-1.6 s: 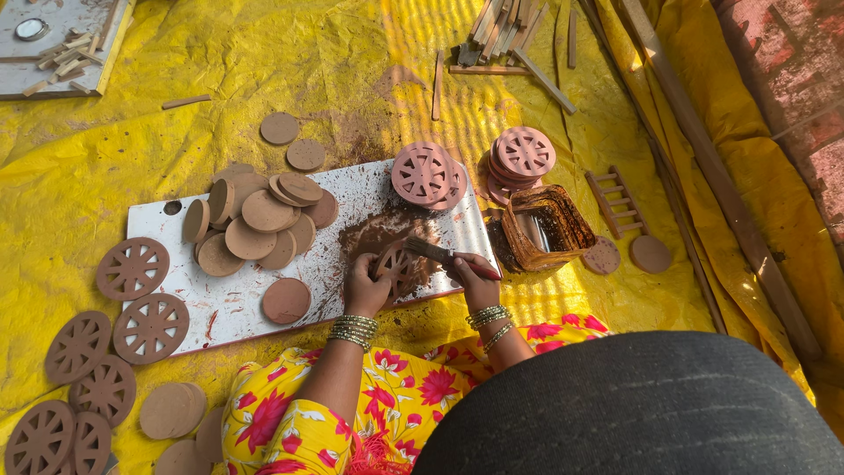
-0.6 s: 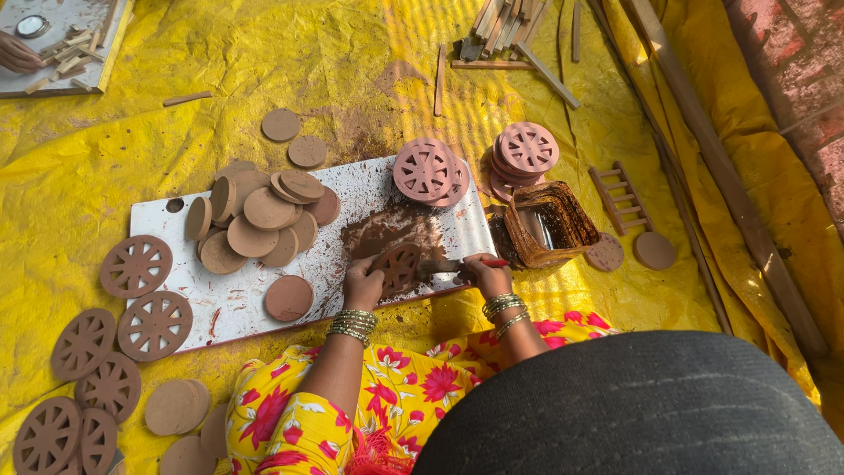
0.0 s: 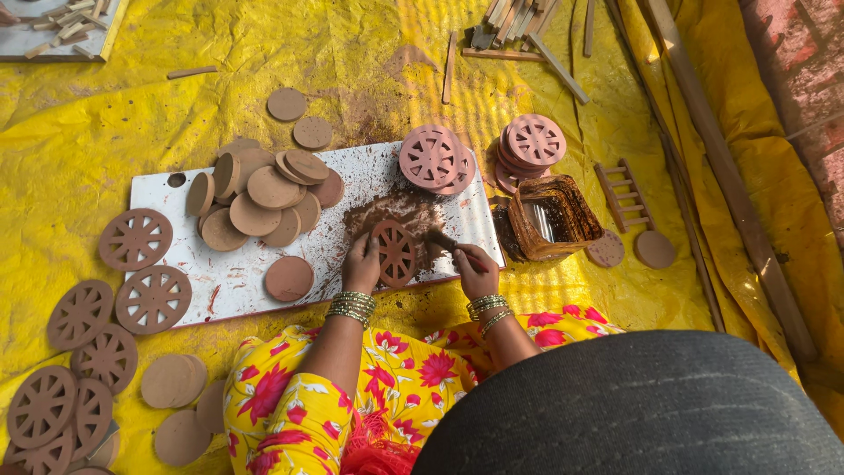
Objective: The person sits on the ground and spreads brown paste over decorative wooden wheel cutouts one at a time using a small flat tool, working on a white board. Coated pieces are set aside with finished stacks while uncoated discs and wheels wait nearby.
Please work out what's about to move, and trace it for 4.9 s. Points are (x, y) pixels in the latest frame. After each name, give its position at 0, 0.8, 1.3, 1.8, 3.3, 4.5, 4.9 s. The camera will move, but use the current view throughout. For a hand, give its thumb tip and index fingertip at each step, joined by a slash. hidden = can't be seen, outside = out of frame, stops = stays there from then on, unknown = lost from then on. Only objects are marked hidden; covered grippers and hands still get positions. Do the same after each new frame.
red-handled paintbrush: (451, 245) (434, 272) (463, 261) hidden (485, 240) (589, 234) (548, 229)
brown spoked wheel cutout: (393, 253) (370, 229) (356, 209) (184, 275) (20, 431) hidden hidden
left hand: (377, 234)/(375, 227) (340, 215)/(347, 217) (325, 209)/(330, 202) (183, 276)/(176, 273) (203, 393)/(196, 384) (217, 393)/(210, 381) (357, 290)/(356, 269)
right hand: (453, 246)/(452, 241) (435, 299)/(433, 286) (452, 273)/(454, 266) (422, 233)/(425, 226) (493, 239)/(495, 229) (606, 224)/(600, 227) (544, 225)/(555, 229)

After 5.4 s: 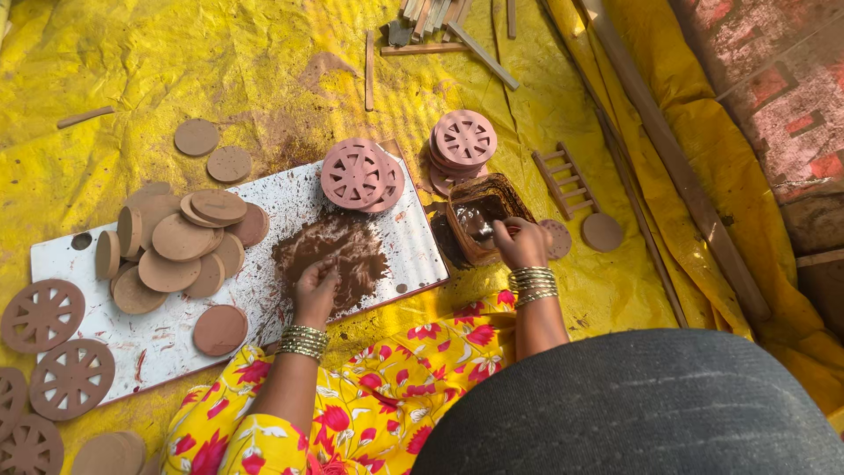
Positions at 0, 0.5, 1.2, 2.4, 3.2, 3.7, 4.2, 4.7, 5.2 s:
red-handled paintbrush: (498, 231) (489, 228) (518, 231) (500, 217) (520, 213) (504, 216) (502, 238) (503, 204) (528, 217)
pink spoked wheel cutout: (353, 173) (353, 173) (353, 173) (353, 173) (353, 173) (353, 173) (345, 181) (322, 287) (324, 286)
left hand: (338, 272)/(336, 263) (351, 276)/(350, 267) (358, 279)/(356, 270) (371, 284)/(367, 271) (352, 286)/(348, 274) (344, 207)/(337, 206) (333, 197)/(330, 193) (317, 296)/(313, 285) (335, 273)/(332, 262)
right hand: (497, 223)/(502, 227) (486, 228)/(489, 226) (522, 226)/(519, 227) (492, 219)/(493, 214) (532, 213)/(530, 213) (514, 213)/(516, 212) (509, 229)/(508, 231) (508, 192)/(512, 196) (544, 201)/(540, 202)

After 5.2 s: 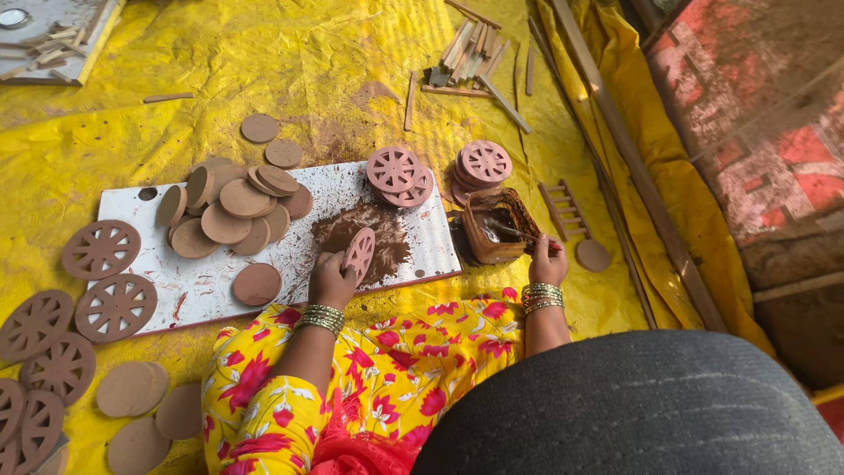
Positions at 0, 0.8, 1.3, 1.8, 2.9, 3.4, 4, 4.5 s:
red-handled paintbrush: (530, 237) (566, 259) (562, 262) (546, 253) (561, 267) (562, 269) (543, 262) (557, 252)
left hand: (352, 266)/(350, 256) (370, 264)/(366, 255) (365, 269)/(361, 258) (366, 269)/(362, 258) (368, 267)/(364, 255) (368, 268)/(365, 258) (370, 268)/(365, 260) (372, 259)/(363, 260)
right hand: (545, 225)/(541, 227) (589, 257)/(588, 259) (581, 253)/(582, 263) (545, 262)/(549, 255) (569, 261)/(565, 269) (571, 259)/(569, 269) (554, 262)/(552, 271) (590, 255)/(565, 249)

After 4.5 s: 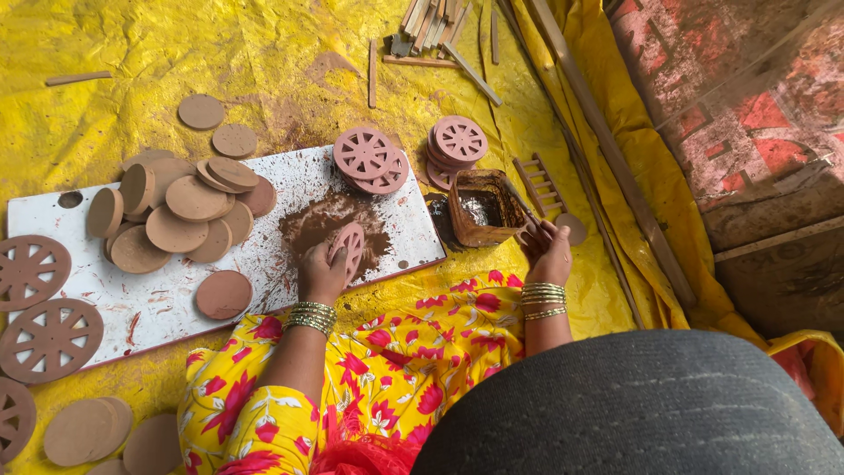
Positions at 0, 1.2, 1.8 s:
red-handled paintbrush: (534, 227) (403, 237) (397, 248)
right hand: (566, 229)/(541, 223) (430, 222)/(417, 229) (410, 245)/(401, 245)

